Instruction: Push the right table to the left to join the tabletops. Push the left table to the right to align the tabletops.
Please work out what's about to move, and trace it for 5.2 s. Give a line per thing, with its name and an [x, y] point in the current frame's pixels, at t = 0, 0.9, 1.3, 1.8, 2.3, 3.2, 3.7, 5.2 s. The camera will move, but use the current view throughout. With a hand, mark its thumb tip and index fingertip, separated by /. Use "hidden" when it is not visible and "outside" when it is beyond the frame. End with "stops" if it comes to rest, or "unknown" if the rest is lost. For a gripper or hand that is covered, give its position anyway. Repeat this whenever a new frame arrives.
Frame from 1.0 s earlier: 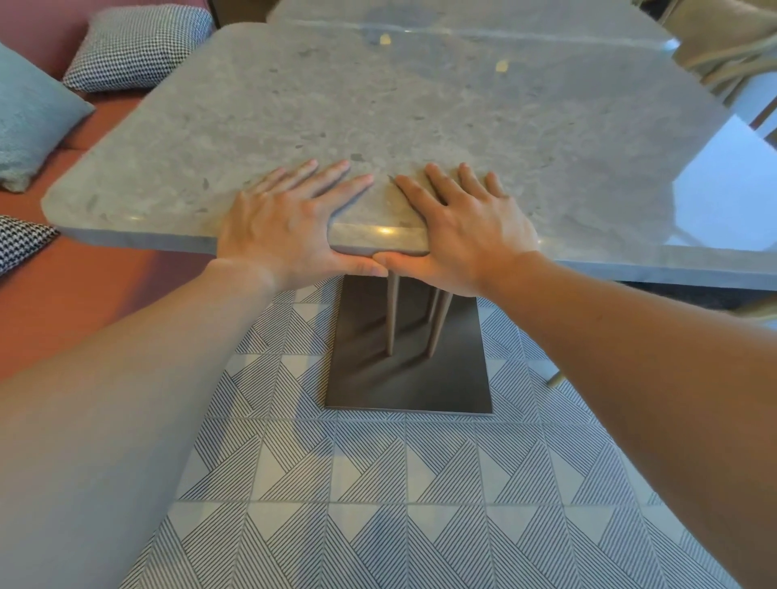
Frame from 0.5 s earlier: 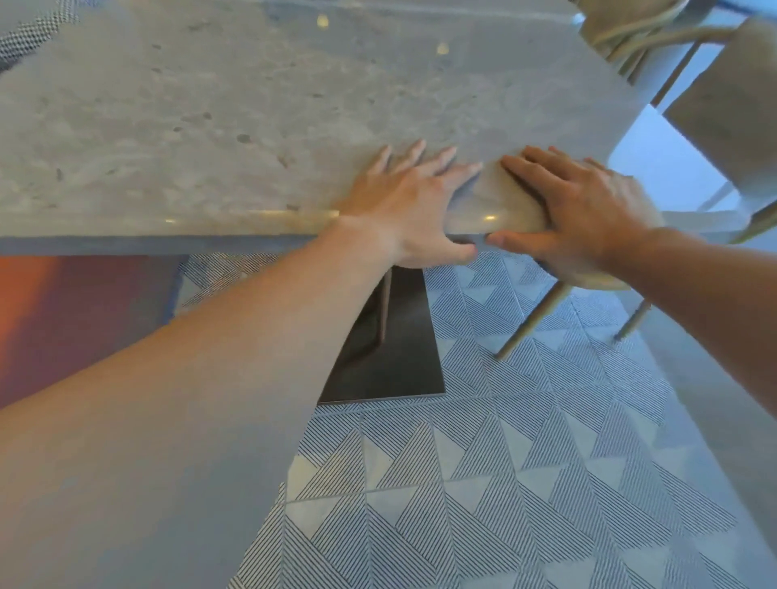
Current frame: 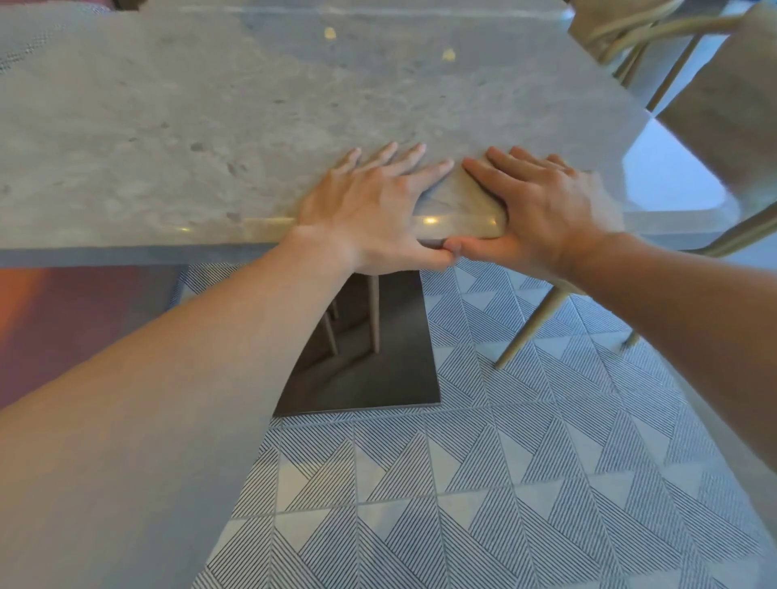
grey marble-top table: [310, 109] [328, 109] [337, 108] [316, 113] stops

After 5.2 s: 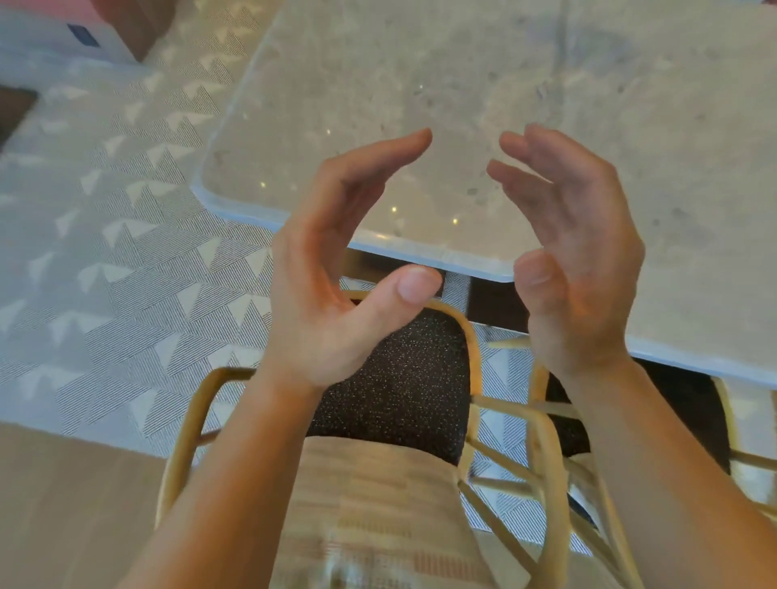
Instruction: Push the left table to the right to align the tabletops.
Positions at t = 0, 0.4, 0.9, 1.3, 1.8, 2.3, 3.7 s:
grey marble-top table: [407, 61] [407, 61] [407, 61] [390, 128] [389, 116] [388, 115] [376, 145]
left hand: [432, 233]/[415, 152] [409, 274]/[407, 243] [336, 215]/[347, 222] [341, 203]/[350, 202] [345, 204]/[351, 202] [345, 209]/[350, 206] [331, 248]/[337, 240]
right hand: [527, 225]/[519, 145] [445, 274]/[449, 240] [474, 244]/[458, 249] [473, 235]/[469, 232] [472, 234]/[472, 236] [472, 238]/[474, 240] [465, 279]/[470, 277]

